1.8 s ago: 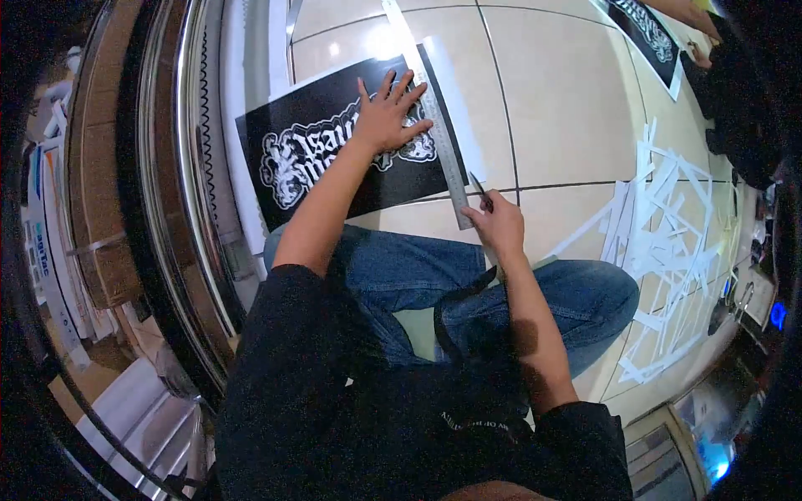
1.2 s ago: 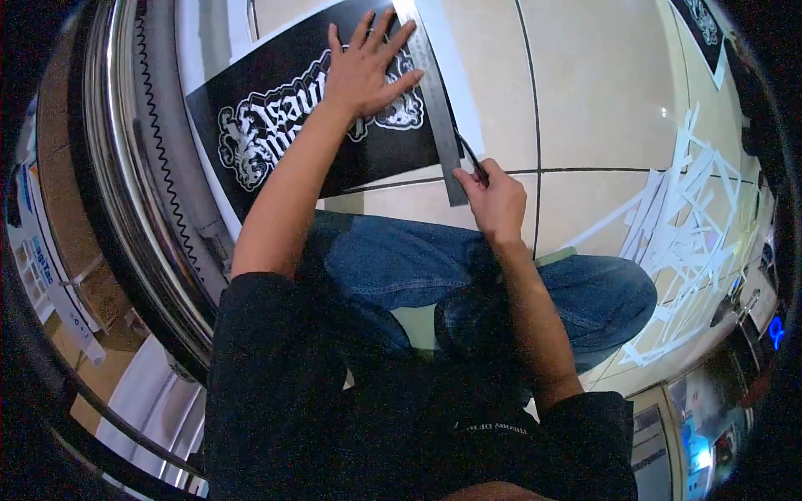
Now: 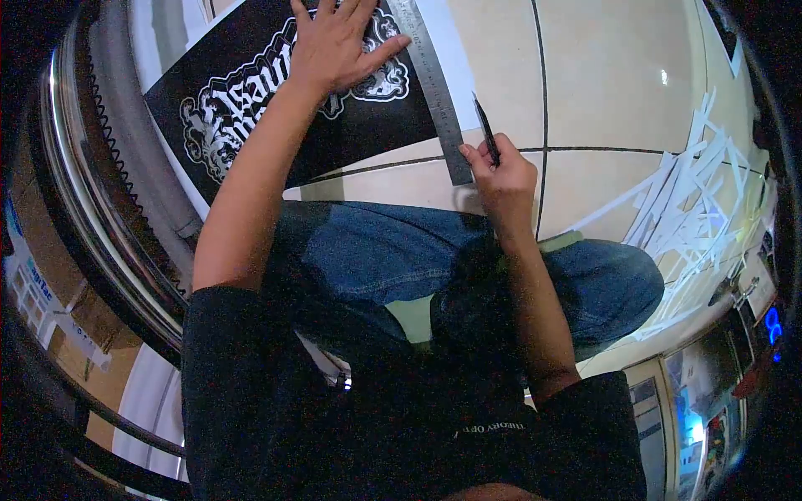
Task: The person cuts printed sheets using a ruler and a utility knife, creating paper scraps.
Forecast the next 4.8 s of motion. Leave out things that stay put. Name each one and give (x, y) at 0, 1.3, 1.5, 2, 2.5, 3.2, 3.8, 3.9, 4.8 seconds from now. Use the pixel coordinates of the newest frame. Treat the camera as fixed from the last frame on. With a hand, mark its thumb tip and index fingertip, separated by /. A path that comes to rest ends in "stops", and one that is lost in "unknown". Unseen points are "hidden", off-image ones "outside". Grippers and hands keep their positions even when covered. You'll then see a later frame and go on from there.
long steel ruler: (421, 53) (421, 53) (421, 53) (424, 51) (406, 9) (407, 1) outside outside outside
right hand: (460, 146)/(482, 156) (464, 147)/(484, 159) (462, 148)/(484, 160) (458, 138)/(483, 149) (455, 140)/(480, 153) (456, 140)/(481, 154) (458, 141)/(479, 152) (460, 141)/(481, 151) outside

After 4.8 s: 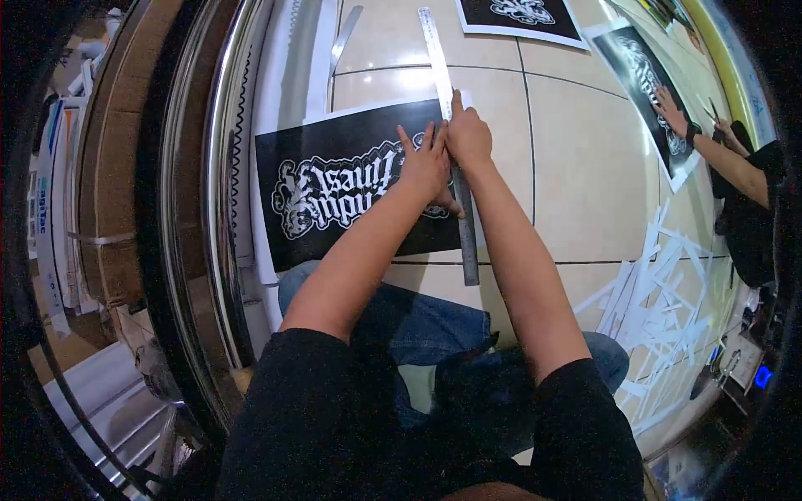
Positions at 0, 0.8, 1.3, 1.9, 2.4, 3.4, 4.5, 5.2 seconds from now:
wide white paper strip: (473, 167) (473, 167) (473, 167) (473, 167) (473, 167) (482, 186) (483, 128) (541, 225)
right hand: (447, 122)/(461, 93) (445, 122)/(458, 100) (458, 157)/(465, 132) (465, 214)/(474, 182) (475, 287)/(481, 249) (491, 206)/(530, 177) (461, 144)/(474, 120) (560, 236)/(603, 208)

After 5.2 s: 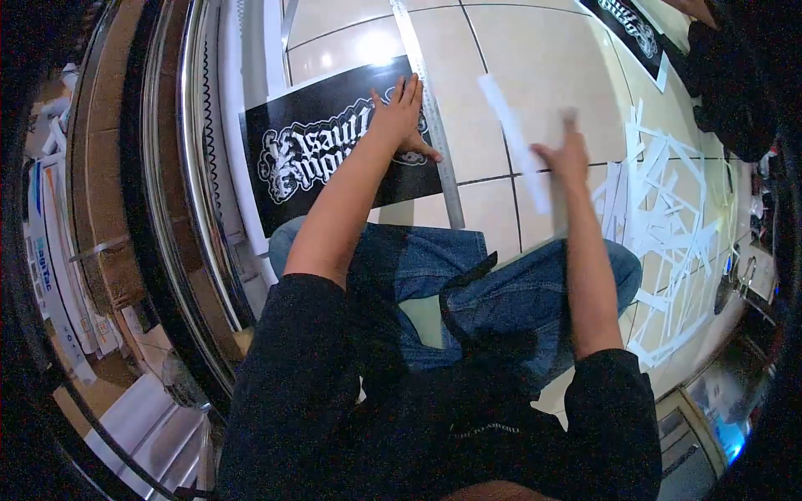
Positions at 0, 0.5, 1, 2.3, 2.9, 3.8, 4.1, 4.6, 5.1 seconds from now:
black printed sheet with white gothic lettering: (341, 148) (348, 147) (400, 107) (362, 107) (358, 118) stops
long steel ruler: (422, 90) (422, 90) (468, 93) (408, 79) (419, 99) (431, 125) (434, 138) stops
black utility knife: hidden hidden (514, 169) (466, 177) (466, 176) (467, 170) stops
wide white paper strip: (516, 140) (618, 148) (623, 163) (623, 163) (623, 163) hidden hidden hidden hidden
narrow white paper strip: hidden hidden (489, 99) (435, 87) (451, 132) stops
left hand: (434, 165)/(416, 83) (423, 125)/(372, 106) (435, 155)/(391, 95) (424, 119)/(406, 81) (424, 124)/(408, 84) (431, 124)/(413, 81) unknown
right hand: (538, 147)/(572, 112) (613, 163)/(632, 168) (490, 176)/(523, 162) (455, 187)/(471, 185) (454, 189)/(473, 188) (455, 178)/(469, 182) stops

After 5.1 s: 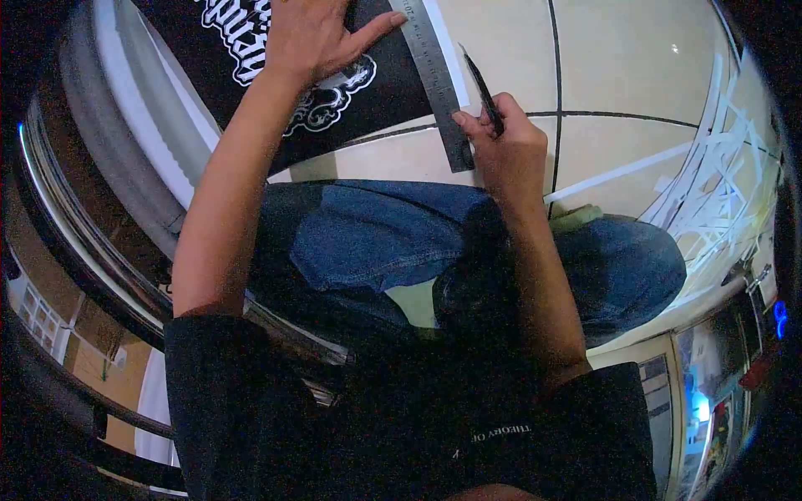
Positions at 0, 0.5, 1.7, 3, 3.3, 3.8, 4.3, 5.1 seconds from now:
long steel ruler: (421, 38) (418, 25) outside stops
black utility knife: (484, 93) (483, 91) (480, 93) outside hidden hidden hidden hidden
right hand: (456, 115)/(485, 118) (455, 110)/(485, 118) (454, 113)/(485, 125) outside outside outside outside (462, 164)/(463, 106)

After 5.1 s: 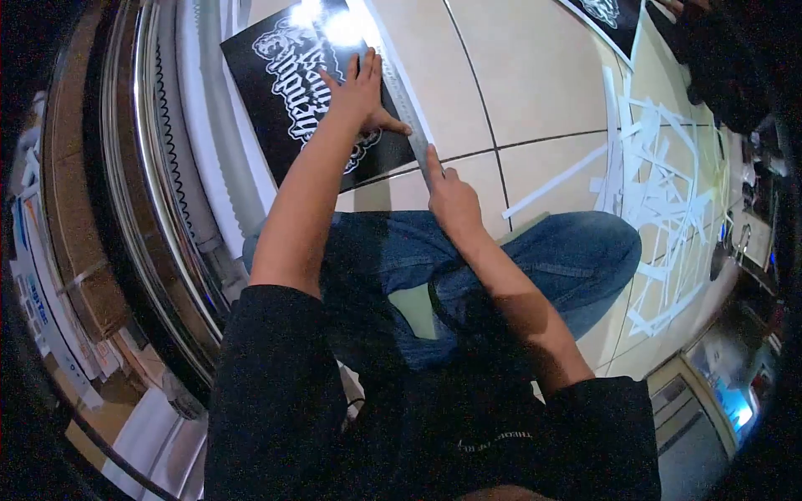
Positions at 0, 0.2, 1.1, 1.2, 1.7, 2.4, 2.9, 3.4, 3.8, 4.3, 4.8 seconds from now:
black printed sheet with white gothic lettering: (318, 90) (318, 90) (318, 90) (330, 118) (333, 131) stops
long steel ruler: (390, 78) (390, 78) (390, 78) (390, 78) (390, 78) (379, 65) (379, 57) stops
black utility knife: hidden hidden (503, 120) (507, 131) (451, 82) (435, 63) (423, 67) (425, 68) (425, 68) (423, 66) (421, 63)
narrow white paper strip: (401, 73) (401, 73) (436, 97) (443, 110) hidden hidden hidden hidden hidden hidden hidden
left hand: (403, 137)/(374, 56) (403, 136)/(373, 56) (411, 153)/(378, 68) (411, 154)/(378, 79) (386, 90)/(354, 40) (383, 85)/(356, 34) (384, 85)/(352, 33) unknown
right hand: (440, 187)/(436, 148) (446, 209)/(440, 167) (478, 141)/(517, 108) (483, 156)/(519, 123) (425, 102)/(456, 90) (413, 84)/(435, 71) (402, 93)/(428, 70) stops

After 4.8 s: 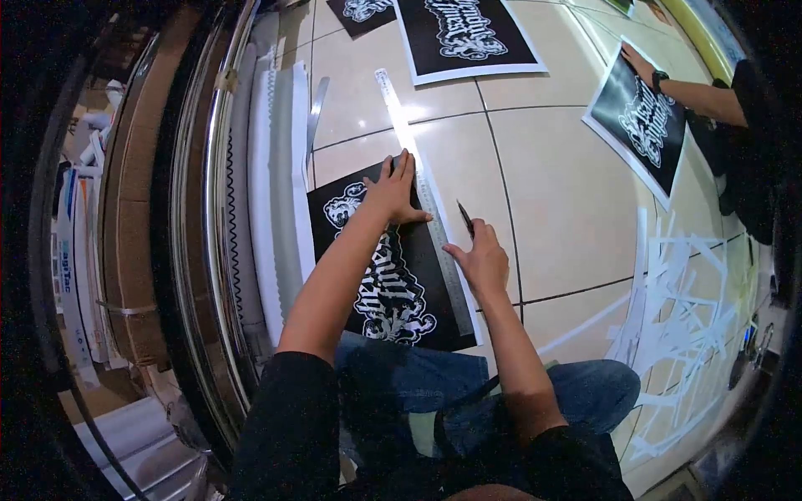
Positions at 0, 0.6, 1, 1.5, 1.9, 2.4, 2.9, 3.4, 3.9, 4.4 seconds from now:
long steel ruler: (426, 194) (426, 194) (426, 194) (426, 194) (426, 194) (426, 194) (426, 194) (426, 194) (426, 200) (468, 221)
black utility knife: (466, 220) (459, 162) hidden hidden hidden hidden hidden (654, 312) (484, 293) (542, 313)
narrow white paper strip: (454, 238) (454, 238) (454, 238) (454, 238) (454, 238) (454, 238) (474, 268) (606, 296) (594, 289) (594, 289)
left hand: (429, 223)/(409, 157) (426, 222)/(405, 153) (420, 216)/(407, 153) (414, 201)/(409, 154) (416, 210)/(407, 154) (426, 221)/(406, 152) (427, 220)/(405, 151) (421, 216)/(382, 172) (429, 265)/(378, 238) (360, 286)/(291, 276)
right hand: (447, 247)/(474, 224) (465, 174)/(468, 162) (422, 169)/(425, 145) (422, 177)/(425, 151) (426, 187)/(427, 160) (444, 238)/(443, 204) (474, 279)/(471, 240) (642, 313)/(657, 303) (460, 317)/(493, 300) (525, 327)/(538, 319)

